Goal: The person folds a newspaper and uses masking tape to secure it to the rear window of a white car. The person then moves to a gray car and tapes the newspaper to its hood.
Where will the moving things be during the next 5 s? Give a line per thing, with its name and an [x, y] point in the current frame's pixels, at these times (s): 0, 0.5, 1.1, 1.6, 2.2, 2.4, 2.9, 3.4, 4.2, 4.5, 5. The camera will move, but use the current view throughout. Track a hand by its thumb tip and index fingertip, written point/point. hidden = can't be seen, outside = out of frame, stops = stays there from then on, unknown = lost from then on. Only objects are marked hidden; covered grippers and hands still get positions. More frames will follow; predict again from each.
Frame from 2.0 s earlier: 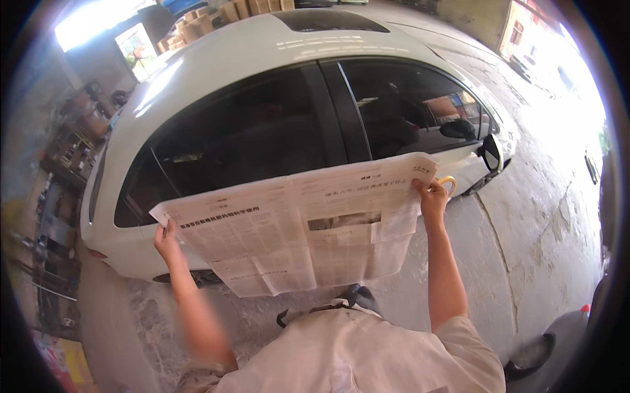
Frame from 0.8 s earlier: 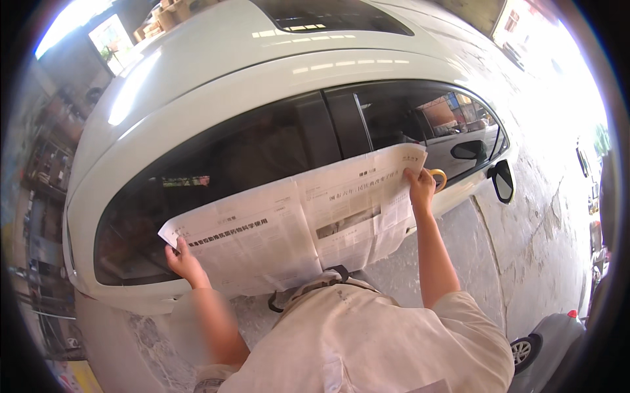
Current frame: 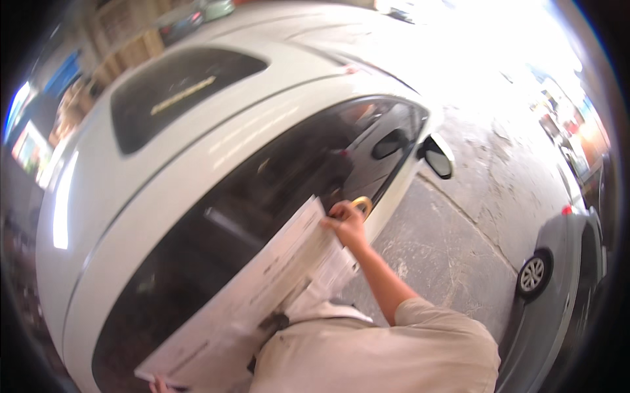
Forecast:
newspaper sheets: [258, 300] [254, 286] [253, 307] stops
yellow masking tape roll: [360, 208] [356, 190] [246, 296] [224, 304] [225, 310] [223, 310] [225, 310] [217, 305] [225, 283] stops
left hand: [155, 372]/[152, 372] [144, 387]/[149, 389] [232, 303]/[214, 290] [218, 296]/[221, 288] [213, 295]/[223, 290] [219, 296]/[235, 291] [212, 300]/[205, 288] [215, 300]/[222, 282] [229, 308]/[216, 304] [231, 309]/[217, 303] [225, 306]/[212, 304]
right hand: [322, 221]/[332, 214] [329, 209]/[332, 197] [277, 304]/[236, 260] [245, 320]/[236, 319] [247, 319]/[237, 317] [246, 320]/[235, 319] [244, 318]/[238, 315] [240, 323]/[232, 323] [241, 309]/[230, 301] stops

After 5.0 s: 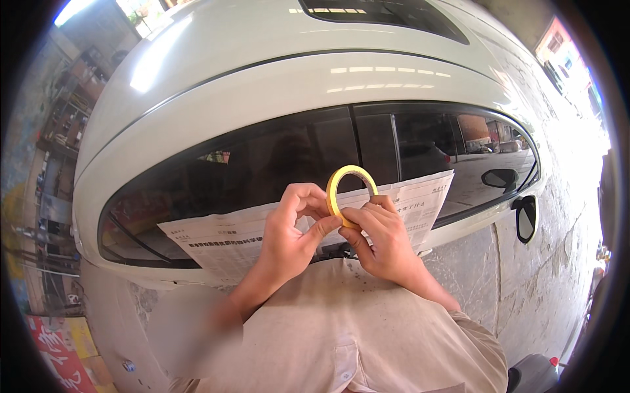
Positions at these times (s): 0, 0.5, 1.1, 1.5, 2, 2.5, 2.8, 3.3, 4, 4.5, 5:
yellow masking tape roll: [352, 196] [353, 206] [349, 214] [386, 225] [463, 188] [461, 180] [461, 177] [459, 171] [449, 179] stops
left hand: [340, 217]/[326, 206] [323, 215]/[324, 202] [318, 234]/[310, 230] [256, 228]/[253, 231] [172, 226]/[176, 227] [161, 223]/[165, 224] [162, 221]/[165, 224] [156, 222]/[155, 224] [159, 223]/[144, 226] [239, 207]/[176, 181] [321, 196]/[267, 145]
right hand: [346, 229]/[345, 216] [345, 237]/[344, 222] [339, 239]/[341, 224] [386, 248]/[392, 240] [451, 200]/[459, 202] [450, 191]/[457, 179] [449, 182]/[458, 168] [447, 181]/[445, 173] [424, 185]/[429, 185] [423, 184]/[428, 183] [421, 184]/[425, 181]

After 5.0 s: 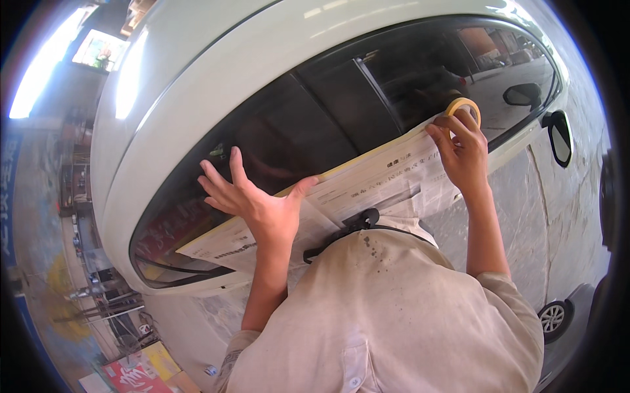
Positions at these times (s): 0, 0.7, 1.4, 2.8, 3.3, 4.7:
yellow masking tape roll: [463, 116] [459, 120] [454, 120] [486, 106] [488, 109] [486, 113]
left hand: [317, 176]/[233, 149] [332, 169]/[258, 133] [400, 120]/[413, 62] [456, 95]/[465, 50] [456, 90]/[470, 48] [221, 244]/[200, 255]
right hand: [432, 128]/[435, 124] [425, 126]/[430, 125] [420, 130]/[425, 128] [459, 103]/[468, 96] [466, 106]/[468, 104] [454, 123]/[482, 98]

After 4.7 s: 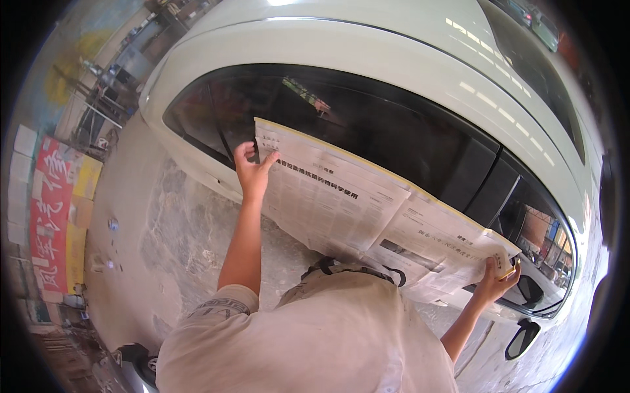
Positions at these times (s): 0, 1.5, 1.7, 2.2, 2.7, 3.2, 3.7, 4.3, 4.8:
newspaper sheets: [379, 224] [382, 222] [381, 205] [397, 215] [384, 209] stops
yellow masking tape roll: [512, 272] [503, 274] [503, 265] [507, 275] [430, 246] [413, 238] [489, 251] [511, 245] [511, 243]
left hand: [279, 153]/[252, 141] [248, 131]/[244, 129] [247, 132]/[243, 129] [212, 110]/[213, 104] [418, 233]/[419, 222] [398, 217]/[393, 214] [279, 131]/[281, 135] [259, 112]/[263, 118] [254, 111]/[252, 119]
right hand: [492, 258]/[518, 263] [487, 252]/[514, 264] [486, 250]/[515, 264] [491, 262]/[521, 262] [417, 259]/[428, 228] [404, 248]/[411, 219] [474, 262]/[489, 245] [501, 243]/[514, 230] [499, 242]/[507, 229]

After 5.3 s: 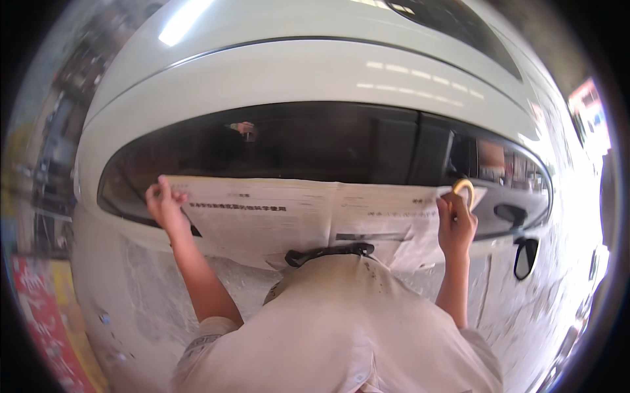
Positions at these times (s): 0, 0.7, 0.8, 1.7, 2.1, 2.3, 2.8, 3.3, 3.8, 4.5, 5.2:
yellow masking tape roll: [463, 195] [461, 197] [461, 196] [462, 195] [461, 195] [461, 195] [459, 196] [457, 196] [454, 196] [495, 201] [495, 200]
left hand: [160, 176]/[161, 183] [186, 172]/[184, 182] [191, 172]/[188, 182] [349, 180]/[320, 185] [306, 174]/[279, 183] [201, 173]/[186, 178] [232, 161]/[172, 133] [354, 180]/[332, 112] [409, 179]/[432, 127] [413, 179]/[438, 128] [434, 177]/[466, 146]
right hand: [442, 200]/[445, 201] [435, 192]/[439, 194] [435, 192]/[439, 194] [435, 192]/[440, 194] [434, 192]/[439, 195] [434, 192]/[439, 195] [430, 193]/[436, 195] [430, 192]/[435, 194] [427, 193]/[432, 194] [474, 202]/[486, 186] [476, 191]/[487, 185]

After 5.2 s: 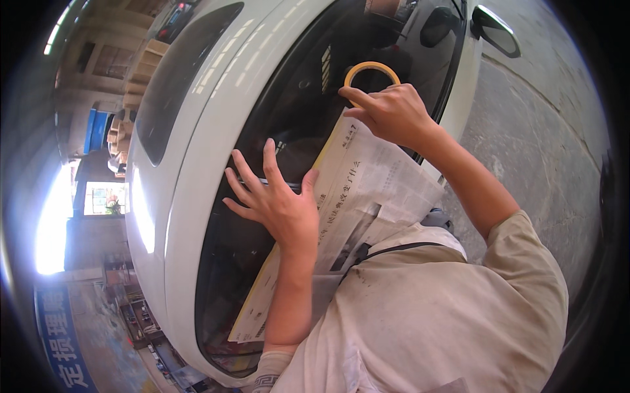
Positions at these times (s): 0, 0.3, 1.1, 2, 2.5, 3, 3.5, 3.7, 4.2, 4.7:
newspaper sheets: [320, 246] [320, 246] [320, 246] [326, 253] [333, 252] [327, 255] [327, 253] [322, 259] [318, 251] [318, 239]
yellow masking tape roll: [372, 86] [372, 82] [378, 83] [381, 91] [387, 106] [385, 90] [386, 66] [397, 60] [372, 129] [401, 125]
left hand: [308, 174]/[269, 142] [316, 158]/[281, 122] [340, 104]/[316, 65] [283, 298]/[258, 305] [277, 305]/[262, 312] [246, 320]/[243, 325] [234, 329]/[228, 340] [230, 342]/[226, 350] [296, 281]/[270, 283] [293, 281]/[265, 283]
right hand: [349, 115]/[347, 94] [351, 110]/[347, 91] [353, 108]/[346, 89] [373, 155]/[354, 113] [378, 150]/[381, 133] [368, 120]/[381, 111] [378, 101]/[382, 82] [375, 89]/[386, 65] [340, 179]/[339, 145] [357, 171]/[369, 136]

